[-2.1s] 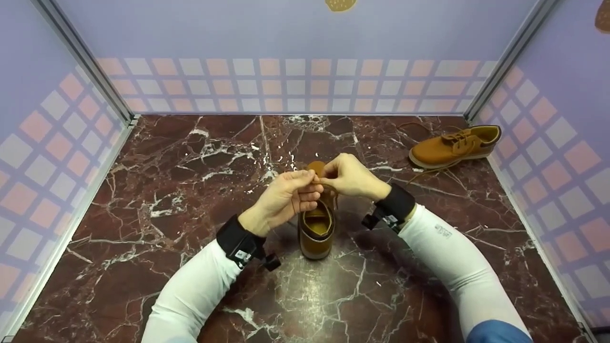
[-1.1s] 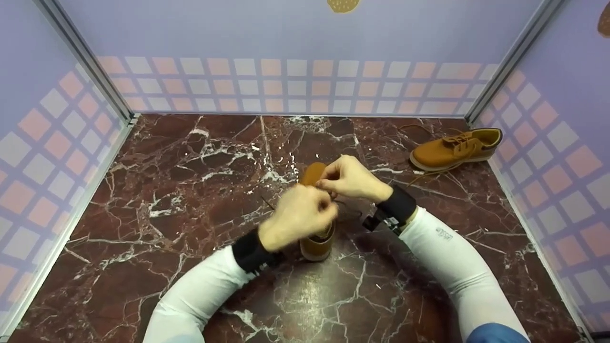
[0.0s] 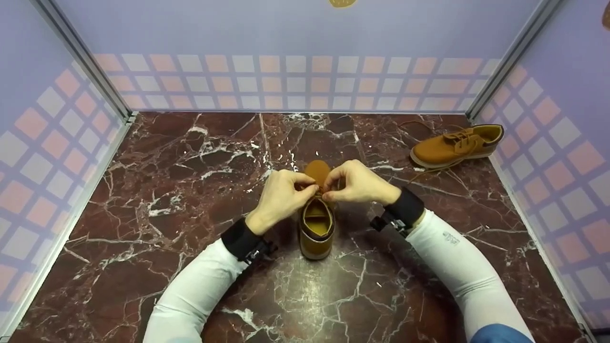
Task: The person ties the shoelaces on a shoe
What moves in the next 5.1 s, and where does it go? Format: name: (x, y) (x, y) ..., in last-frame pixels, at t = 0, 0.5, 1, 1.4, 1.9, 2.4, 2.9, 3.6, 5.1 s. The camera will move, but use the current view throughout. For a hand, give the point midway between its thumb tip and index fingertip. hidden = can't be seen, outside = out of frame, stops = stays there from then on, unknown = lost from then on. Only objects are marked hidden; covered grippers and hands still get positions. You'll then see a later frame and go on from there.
left hand: (313, 181) (313, 181) (314, 180) (315, 181) (315, 182) (314, 183) (312, 179) (301, 187) (292, 187)
right hand: (322, 192) (325, 193) (318, 186) (314, 185) (317, 188) (318, 186) (320, 176) (335, 179) (340, 189)

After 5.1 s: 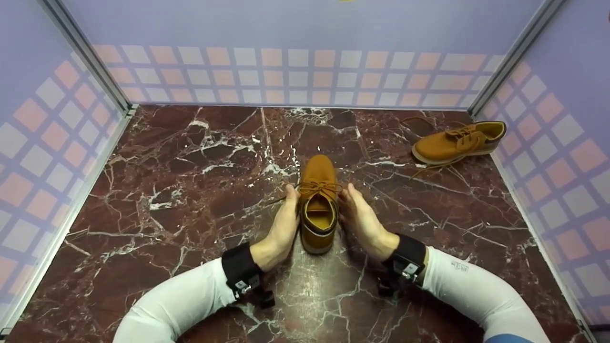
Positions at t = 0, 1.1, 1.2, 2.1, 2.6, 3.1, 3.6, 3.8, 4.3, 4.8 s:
tan leather lace-up shoe: (318, 204) (300, 182) (297, 178) (282, 157) stops
left hand: (294, 182) (284, 160) (279, 155) (263, 132) (261, 135) (298, 139) (334, 184) (334, 189) (342, 204) (347, 209)
right hand: (342, 185) (315, 163) (312, 158) (287, 132) (290, 134) (318, 131) (338, 138) (350, 139) (401, 127) (455, 128)

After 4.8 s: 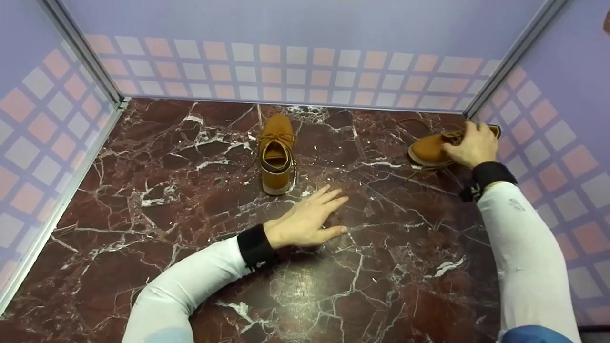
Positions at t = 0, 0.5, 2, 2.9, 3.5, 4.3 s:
tan leather lace-up shoe: (453, 146) (454, 147) (426, 150) (356, 174) (342, 182) (346, 187)
left hand: (343, 209) (343, 214) (340, 182) (342, 185) (339, 185) (326, 185)
right hand: (451, 130) (459, 136) (425, 145) (357, 166) (331, 182) (360, 165)

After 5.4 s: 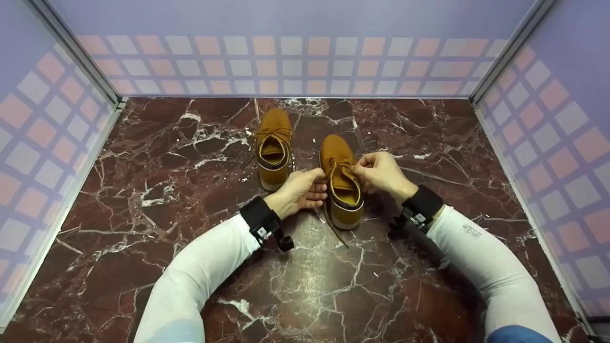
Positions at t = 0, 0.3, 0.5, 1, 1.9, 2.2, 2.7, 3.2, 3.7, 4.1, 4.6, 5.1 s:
left hand: (322, 176) (319, 163) (317, 155) (326, 140) (340, 143) (341, 149) (343, 145) (346, 148) (344, 153) (343, 148) (342, 143) (340, 142)
right hand: (350, 169) (354, 164) (358, 154) (360, 140) (364, 137) (362, 135) (355, 120) (338, 111) (317, 126) (339, 132) (356, 160) (355, 158)

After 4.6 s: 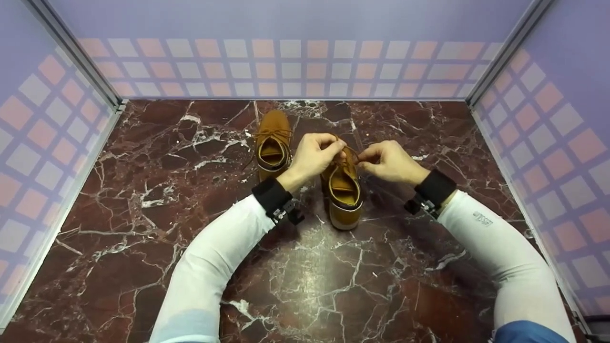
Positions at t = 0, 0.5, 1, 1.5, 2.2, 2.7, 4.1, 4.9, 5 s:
left hand: (340, 144) (339, 143) (339, 143) (338, 143) (338, 149) (340, 153) (319, 126) (311, 154) (313, 156)
right hand: (355, 161) (353, 159) (349, 148) (346, 159) (342, 154) (344, 166) (380, 110) (386, 155) (385, 157)

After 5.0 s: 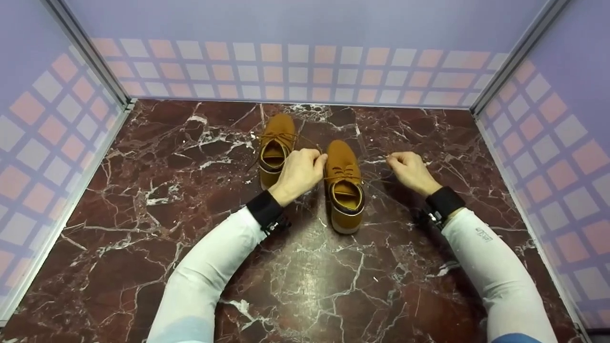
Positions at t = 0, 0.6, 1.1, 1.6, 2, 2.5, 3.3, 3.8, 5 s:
left hand: (317, 159) (331, 171) (333, 177) (326, 176) (330, 173) (340, 164) (345, 160) stops
right hand: (388, 162) (360, 170) (356, 173) (357, 177) (358, 172) (356, 170) (359, 166) (361, 162) (342, 134)

